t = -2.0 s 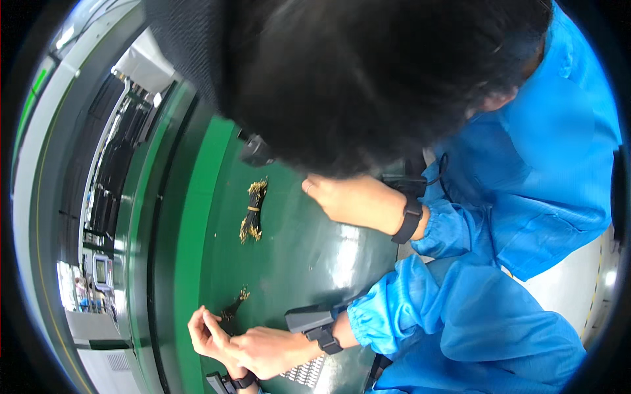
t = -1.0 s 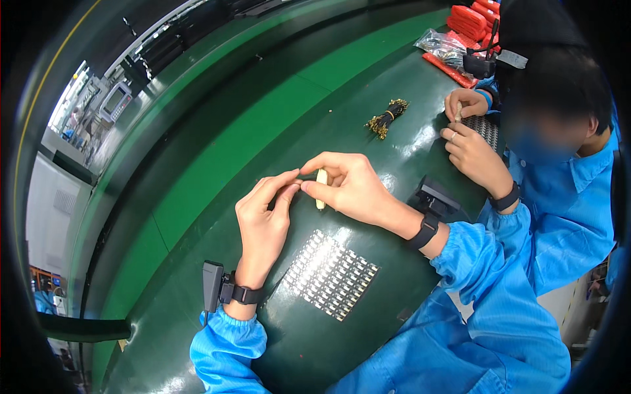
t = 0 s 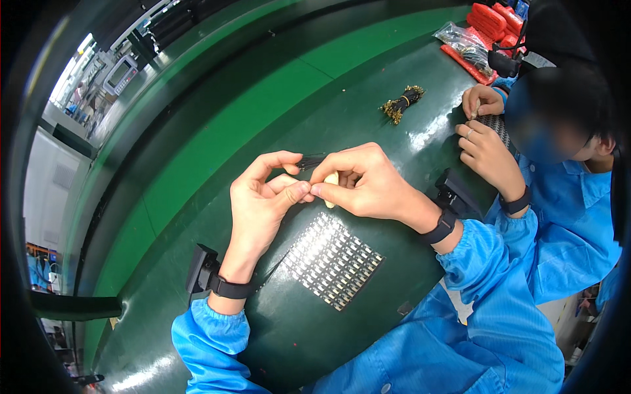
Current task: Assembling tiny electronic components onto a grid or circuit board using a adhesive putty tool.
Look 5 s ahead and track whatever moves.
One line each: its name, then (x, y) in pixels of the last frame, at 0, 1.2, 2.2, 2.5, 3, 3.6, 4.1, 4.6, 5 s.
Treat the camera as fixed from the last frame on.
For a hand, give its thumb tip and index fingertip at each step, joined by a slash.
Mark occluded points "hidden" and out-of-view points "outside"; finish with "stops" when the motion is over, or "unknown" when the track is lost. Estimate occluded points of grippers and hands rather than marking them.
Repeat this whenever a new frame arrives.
cream putty-wrapped pressing tool: (331, 186) (304, 215) (303, 214) (304, 214) (303, 215) (303, 216) (301, 225) (443, 205) (376, 275)
circuit board grid panel: (332, 261) (332, 261) (332, 261) (332, 261) (332, 261) (332, 261) (329, 271) (358, 259) (354, 258)
thin black antenna wire: (309, 189) (264, 241) (276, 251) (278, 251) (278, 255) (282, 250) (287, 239) (295, 225) (295, 225)
left hand: (304, 182)/(296, 156) (283, 254)/(279, 248) (280, 250)/(281, 245) (282, 250)/(284, 245) (283, 251)/(284, 246) (284, 252)/(285, 245) (283, 247)/(283, 244) (287, 185)/(289, 162) (288, 164)/(296, 154)
right hand: (315, 192)/(314, 186) (297, 230)/(289, 208) (291, 224)/(294, 213) (292, 224)/(295, 213) (292, 225)/(294, 216) (293, 229)/(294, 218) (292, 233)/(295, 226) (437, 204)/(441, 193) (367, 276)/(371, 265)

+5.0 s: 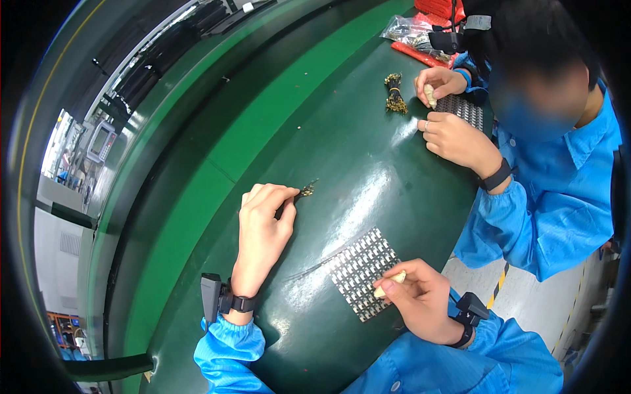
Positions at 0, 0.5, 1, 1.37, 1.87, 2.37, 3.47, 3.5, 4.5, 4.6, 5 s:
cream putty-wrapped pressing tool: (390, 284) (481, 229) (385, 243) (380, 245) (385, 234) (391, 215) (374, 220) (374, 220) (377, 230) (416, 220) (416, 245)
thin black antenna wire: hidden (309, 190) (357, 231) (357, 233) (345, 239) (344, 239) (343, 244) (343, 244) (337, 244) (341, 244) hidden
left hand: (289, 203)/(293, 193) (302, 211)/(308, 194) (343, 242)/(349, 228) (344, 247)/(350, 231) (334, 250)/(337, 239) (331, 255)/(333, 247) (331, 255)/(333, 249) (331, 254)/(333, 249) (326, 253)/(327, 248) (329, 252)/(329, 249) (316, 251)/(317, 248)
right hand: (382, 286)/(384, 276) (487, 218)/(479, 212) (371, 244)/(370, 233) (366, 243)/(368, 238) (371, 236)/(374, 220) (374, 217)/(377, 202) (358, 223)/(364, 217) (357, 222)/(364, 217) (359, 232)/(367, 221) (401, 217)/(405, 211) (399, 248)/(407, 243)

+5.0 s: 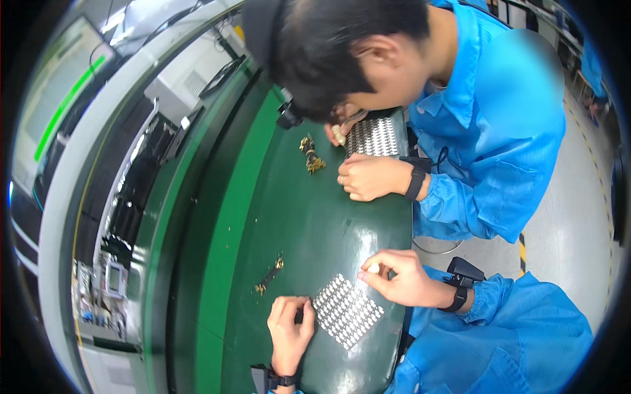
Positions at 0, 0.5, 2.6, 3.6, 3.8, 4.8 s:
cream putty-wrapped pressing tool: (373, 269) (370, 283) (379, 258) (254, 253) (254, 236) (405, 179)
circuit board grid panel: (372, 138) (372, 138) (372, 138) (372, 138) (372, 138) (357, 156)
left hand: (306, 304)/(305, 302) (296, 312)/(296, 306) (150, 341)/(152, 287) (263, 344)/(270, 360) (280, 325)/(279, 339) (353, 185)/(347, 179)
right hand: (359, 277)/(365, 271) (358, 291)/(363, 284) (369, 261)/(372, 258) (246, 253)/(257, 255) (245, 238)/(258, 243) (389, 185)/(384, 184)

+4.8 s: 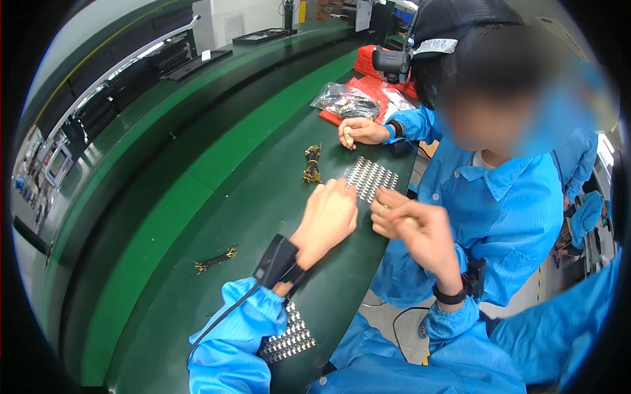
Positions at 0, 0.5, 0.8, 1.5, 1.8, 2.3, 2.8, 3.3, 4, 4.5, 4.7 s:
cream putty-wrapped pressing tool: (410, 224) hidden hidden hidden hidden hidden hidden hidden hidden (333, 228) (345, 235)
circuit board grid panel: (371, 180) (341, 241) (325, 256) (327, 256) (329, 258) (329, 258) (329, 258) (329, 258) (329, 258) (318, 257) (323, 255)
thin black antenna wire: hidden hidden (289, 251) (293, 248) (295, 243) (294, 236) (291, 243) (289, 243) (274, 250) hidden hidden
left hand: (351, 203)/(348, 195) (315, 271)/(322, 253) (288, 267)/(285, 253) (278, 248)/(281, 244) (282, 245)/(282, 241) (282, 234)/(283, 230) (278, 249)/(280, 243) (282, 250)/(284, 236) (206, 264)/(212, 246) (205, 259)/(208, 248) (260, 300)/(259, 277)
right hand: (394, 221)/(388, 218) (367, 240)/(366, 234) (325, 265)/(322, 243) (333, 264)/(320, 236) (340, 272)/(311, 249) (340, 267)/(309, 247) (340, 268)/(310, 248) (338, 266)/(310, 247) (331, 261)/(308, 247) (320, 226)/(320, 204) (324, 244)/(329, 218)

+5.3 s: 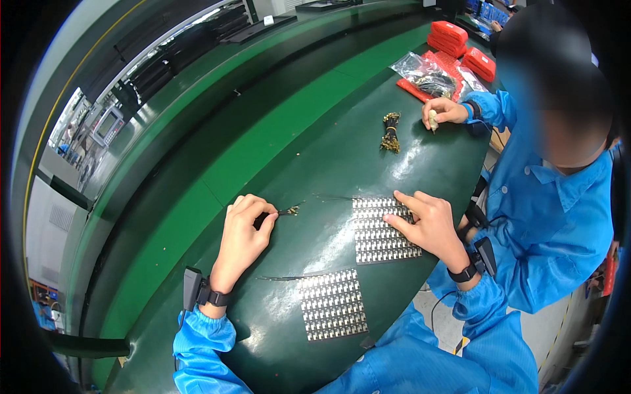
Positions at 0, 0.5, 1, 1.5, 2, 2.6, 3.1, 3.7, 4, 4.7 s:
cream putty-wrapped pressing tool: hidden hidden (379, 220) (390, 228) (386, 223) (372, 243) (382, 230) (388, 208) (364, 222) (364, 238)
circuit board grid panel: (386, 230) (379, 231) (353, 241) (357, 258) (376, 260) stops
thin black antenna wire: hidden hidden hidden hidden (288, 257) (314, 246) (331, 239) (334, 237) (327, 246) (330, 244)
left hand: (273, 218)/(272, 214) (320, 234)/(321, 232) (287, 282)/(288, 276) (281, 286)/(281, 285) (277, 265)/(276, 263) (302, 266)/(301, 261) (319, 249)/(317, 227) (318, 241)/(320, 236) (314, 258)/(315, 254) (319, 253)/(320, 246)
right hand: (388, 220)/(398, 196) (378, 219)/(379, 194) (352, 239)/(363, 217) (370, 245)/(392, 229) (370, 241)/(362, 225) (342, 251)/(343, 246) (353, 229)/(353, 231) (368, 199)/(356, 197) (350, 225)/(347, 226) (346, 244)/(348, 241)

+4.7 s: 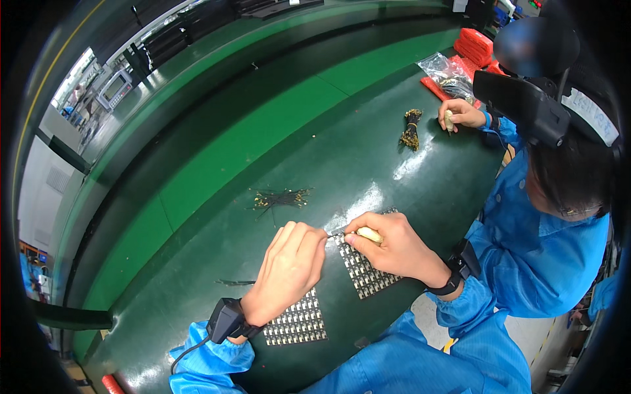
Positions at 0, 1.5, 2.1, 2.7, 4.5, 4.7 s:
cream putty-wrapped pressing tool: (369, 234) (378, 202) (394, 226) (360, 210) (355, 211) (354, 212)
thin black antenna wire: (333, 235) (346, 229) (352, 225) (339, 232) stops
left hand: (321, 244)/(324, 237) (332, 241)/(336, 235) (333, 240)/(332, 233) (328, 242)/(331, 237) stops
right hand: (349, 238)/(352, 235) (373, 198)/(363, 187) (380, 236)/(377, 214) (353, 214)/(353, 203) (348, 216)/(350, 202) (348, 216)/(350, 204)

